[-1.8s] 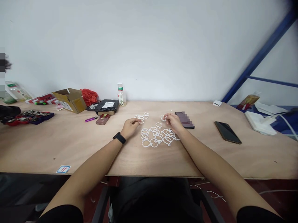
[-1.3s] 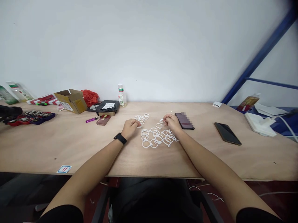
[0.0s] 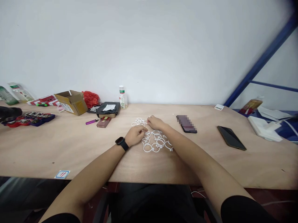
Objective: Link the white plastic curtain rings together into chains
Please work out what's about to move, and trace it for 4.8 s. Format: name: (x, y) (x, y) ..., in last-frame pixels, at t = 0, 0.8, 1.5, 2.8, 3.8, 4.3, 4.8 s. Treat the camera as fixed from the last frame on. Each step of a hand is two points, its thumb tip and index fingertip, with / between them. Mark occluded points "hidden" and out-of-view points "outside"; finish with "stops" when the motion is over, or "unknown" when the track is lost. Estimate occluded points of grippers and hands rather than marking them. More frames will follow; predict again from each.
left hand: (144, 131)/(148, 132) (146, 128)/(148, 123) (146, 126)/(146, 124) (139, 127)/(144, 125) (145, 137)/(151, 134) (147, 132)/(150, 131) (144, 128)/(142, 120)
right hand: (148, 123)/(148, 123) (153, 125)/(151, 126) (151, 128)/(153, 124) (162, 124)/(155, 123) (147, 121)/(141, 119) (145, 123)/(141, 121) (147, 122)/(145, 120)

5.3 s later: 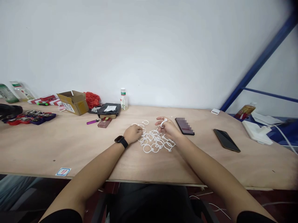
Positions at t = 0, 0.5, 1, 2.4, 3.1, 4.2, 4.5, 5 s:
white plastic curtain ring: (163, 123) (171, 123) (166, 125) (159, 128) (159, 128) hidden hidden hidden
white plastic curtain ring: (145, 122) (145, 122) (145, 122) (145, 122) (145, 122) (154, 120) (157, 120) (167, 126)
left hand: (142, 132)/(143, 131) (141, 127)/(141, 129) (141, 122)/(139, 126) (141, 132)/(148, 129) (140, 131)/(146, 133) (138, 128)/(139, 128) (139, 124)/(141, 123) (137, 126)/(142, 125)
right hand: (160, 126)/(158, 119) (167, 123)/(166, 120) (164, 125)/(163, 121) (160, 126)/(159, 123) (164, 126)/(163, 125) (146, 124)/(144, 122) (158, 121)/(155, 119) (170, 125)/(166, 124)

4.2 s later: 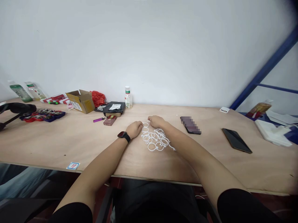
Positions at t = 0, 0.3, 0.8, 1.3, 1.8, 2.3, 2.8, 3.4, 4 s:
white plastic curtain ring: (159, 119) (161, 118) (172, 125) (167, 125) stops
white plastic curtain ring: hidden (146, 125) (146, 124) (146, 125) (146, 125) (144, 124) (142, 123) (142, 119) (144, 124)
left hand: (142, 126)/(143, 126) (144, 122)/(146, 121) (142, 124)/(146, 123) (141, 126)/(147, 126) (143, 126)/(147, 126) (140, 127)/(144, 125) (142, 124)/(143, 124) (143, 123)/(144, 120) (143, 126)/(147, 126)
right hand: (151, 122)/(148, 120) (163, 120)/(160, 117) (176, 124)/(171, 123) (175, 125)/(169, 125) (170, 128)/(165, 124) (167, 129)/(164, 128) stops

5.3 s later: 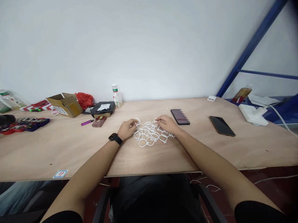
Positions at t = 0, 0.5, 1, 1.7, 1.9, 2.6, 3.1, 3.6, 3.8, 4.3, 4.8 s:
white plastic curtain ring: hidden hidden hidden (147, 127) (147, 127) (147, 126) (158, 118) (155, 118) stops
white plastic curtain ring: hidden hidden hidden hidden hidden hidden hidden hidden (154, 125) (148, 127) (148, 127)
left hand: (135, 126)/(138, 123) (143, 131)/(143, 124) (144, 131)/(145, 127) (146, 129)/(146, 128) (146, 130)/(147, 129) (146, 128)/(147, 128) (147, 133)/(147, 128) (148, 132)/(147, 131) (147, 130)/(147, 128) (147, 129)/(147, 129) (147, 129)/(149, 128)
right hand: (158, 122)/(155, 121) (152, 130)/(148, 125) (155, 127)/(150, 126) (149, 128)/(146, 126) (149, 128)/(147, 128) (149, 127)/(148, 126) (162, 120)/(159, 117) (156, 127)/(153, 125) (154, 125)/(151, 123) (148, 127)/(147, 127) (148, 127)/(149, 127)

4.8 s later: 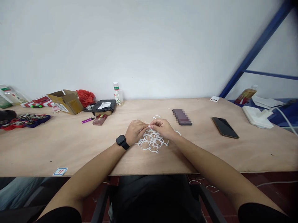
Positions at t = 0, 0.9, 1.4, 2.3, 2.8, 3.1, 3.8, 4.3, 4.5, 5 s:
white plastic curtain ring: (149, 126) (160, 119) (150, 114) stops
white plastic curtain ring: hidden hidden hidden (148, 128) (148, 130) (149, 130) (158, 119) stops
white plastic curtain ring: hidden hidden hidden hidden hidden hidden hidden (157, 129) (151, 128) (149, 131)
left hand: (148, 128)/(150, 127) (145, 128)/(145, 126) (146, 130)/(146, 128) (149, 131)/(146, 132) (149, 132)/(146, 133) (149, 133)/(146, 135) (147, 131)/(147, 129) (148, 131)/(147, 129) (148, 130)/(148, 129) (148, 131)/(146, 133)
right hand: (149, 126)/(150, 126) (162, 120)/(161, 119) (156, 127)/(153, 126) (150, 130)/(147, 127) (149, 131)/(149, 130) (149, 131)/(150, 130) (161, 122)/(156, 118) (157, 127)/(156, 127) (153, 126)/(152, 126) (151, 129)/(148, 130)

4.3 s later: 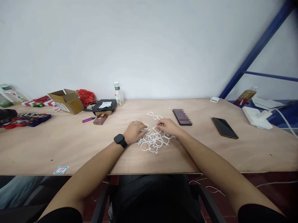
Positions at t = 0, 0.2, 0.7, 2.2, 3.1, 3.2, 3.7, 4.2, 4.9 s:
white plastic curtain ring: (157, 129) (151, 127) (150, 131) (151, 121) stops
white plastic curtain ring: hidden hidden hidden hidden (151, 128) (151, 128) (150, 130) (149, 130) (153, 121)
right hand: (158, 127)/(156, 127) (153, 126)/(152, 126) (151, 129)/(148, 129) (160, 121)/(156, 118) (153, 126)/(153, 126) (153, 127)/(152, 127) (151, 128)/(148, 129) (150, 129)/(149, 131) (155, 123)/(151, 123)

